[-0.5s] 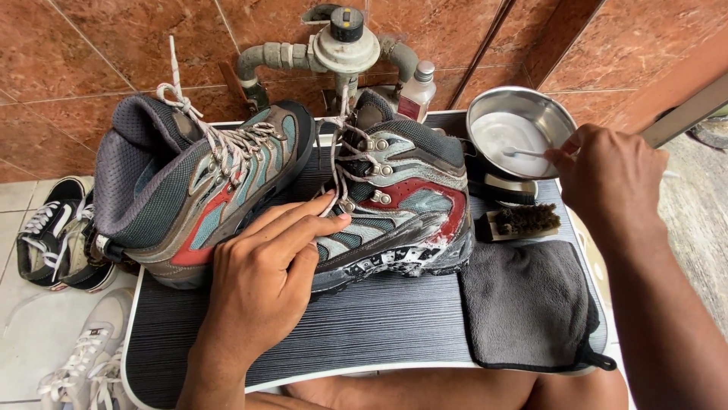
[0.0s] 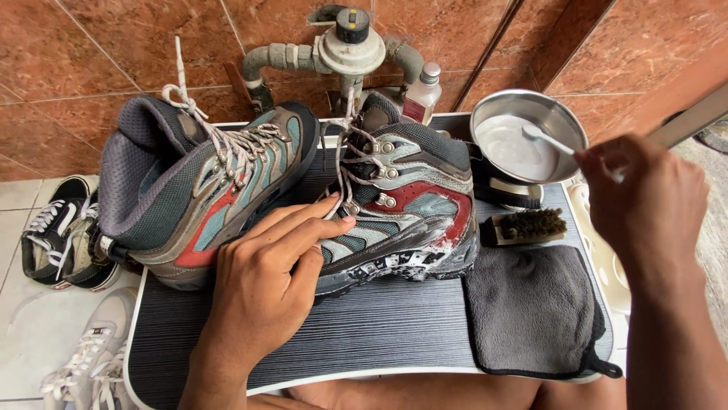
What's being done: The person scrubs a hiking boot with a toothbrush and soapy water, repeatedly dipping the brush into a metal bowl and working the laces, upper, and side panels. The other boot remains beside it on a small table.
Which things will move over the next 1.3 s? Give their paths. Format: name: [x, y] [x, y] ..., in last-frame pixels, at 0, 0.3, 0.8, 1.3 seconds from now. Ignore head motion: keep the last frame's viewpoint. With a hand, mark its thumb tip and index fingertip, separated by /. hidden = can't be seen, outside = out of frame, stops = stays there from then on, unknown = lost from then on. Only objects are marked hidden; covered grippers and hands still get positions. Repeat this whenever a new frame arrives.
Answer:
white and teal toothbrush: [578, 155] [565, 184] [484, 166] [477, 179]
left hand: [309, 242]/[351, 226] [314, 243]/[352, 227] [343, 248]/[352, 229] [343, 247]/[352, 228]
right hand: [577, 150]/[590, 160] [561, 182]/[574, 189] [477, 166]/[507, 156] [471, 182]/[508, 180]

